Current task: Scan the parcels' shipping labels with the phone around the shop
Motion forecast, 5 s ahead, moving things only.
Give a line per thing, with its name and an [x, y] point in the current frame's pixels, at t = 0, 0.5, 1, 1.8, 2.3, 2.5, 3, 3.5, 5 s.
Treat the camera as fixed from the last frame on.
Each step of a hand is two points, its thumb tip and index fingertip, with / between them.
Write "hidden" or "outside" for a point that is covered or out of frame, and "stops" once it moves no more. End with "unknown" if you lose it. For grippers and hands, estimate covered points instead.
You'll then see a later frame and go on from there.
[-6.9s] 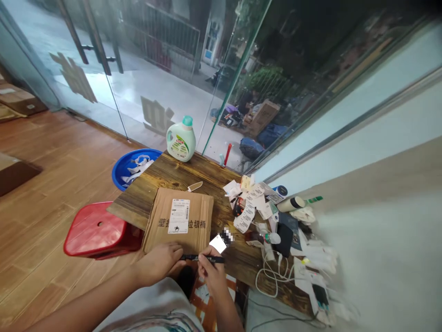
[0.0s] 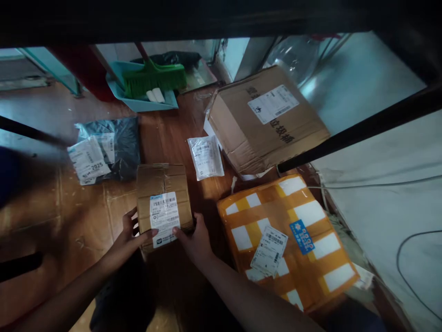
small taped cardboard box: [164, 203] [166, 203] [167, 203] [167, 203] [167, 203] [166, 202] [167, 202] [167, 202] outside
right hand: [174, 229]/[188, 214] [176, 227]/[189, 214] [177, 228]/[189, 215] [176, 228]/[189, 214] [176, 228]/[190, 214] [176, 228]/[189, 214] [175, 228]/[191, 213] [172, 219]/[186, 206] outside/[224, 280]

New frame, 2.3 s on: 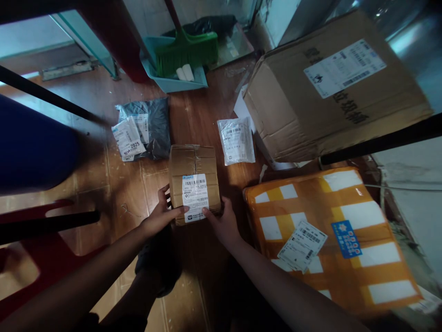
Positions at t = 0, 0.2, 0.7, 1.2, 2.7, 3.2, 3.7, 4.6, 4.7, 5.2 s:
small taped cardboard box: [194, 184] [193, 183] [194, 183] [194, 183] [190, 316] hidden hidden hidden hidden hidden
right hand: [204, 208]/[216, 197] [204, 208]/[216, 197] [203, 208]/[217, 196] [200, 199]/[213, 188] outside/[262, 264] unknown

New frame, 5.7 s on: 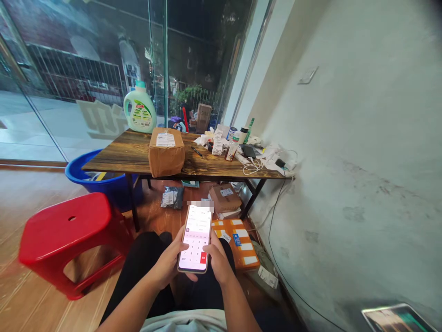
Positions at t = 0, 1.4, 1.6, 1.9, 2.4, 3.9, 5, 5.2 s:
smartphone: [196, 237] hidden [175, 152] [165, 140] [165, 143] hidden [202, 156] [202, 156]
small taped cardboard box: [166, 151] [169, 131] [165, 126] [163, 119] [163, 119] [166, 130] [167, 137] [166, 137]
left hand: [190, 245]/[189, 220] [174, 159]/[172, 145] [173, 153]/[176, 151] unknown

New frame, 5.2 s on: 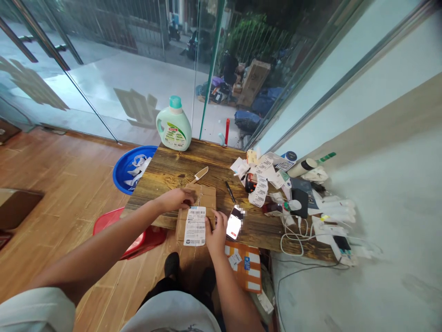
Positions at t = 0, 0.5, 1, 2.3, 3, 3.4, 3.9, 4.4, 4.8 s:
right hand: [208, 217]/[211, 211] [208, 217]/[211, 211] [208, 217]/[211, 211] [201, 219]/[192, 210] [203, 221]/[192, 209] [203, 220]/[191, 209] [202, 221]/[192, 208] [204, 220]/[197, 206] [198, 217]/[196, 207]

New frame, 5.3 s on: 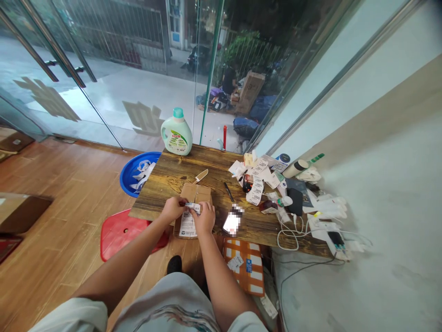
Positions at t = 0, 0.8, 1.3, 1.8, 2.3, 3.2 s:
smartphone: [233, 219] [233, 219] [234, 218] [218, 226] [189, 241] [187, 239]
left hand: [185, 207]/[187, 205] [188, 208]/[193, 204] stops
right hand: [193, 208]/[197, 205] [210, 213]/[213, 208] [228, 220]/[233, 221] unknown

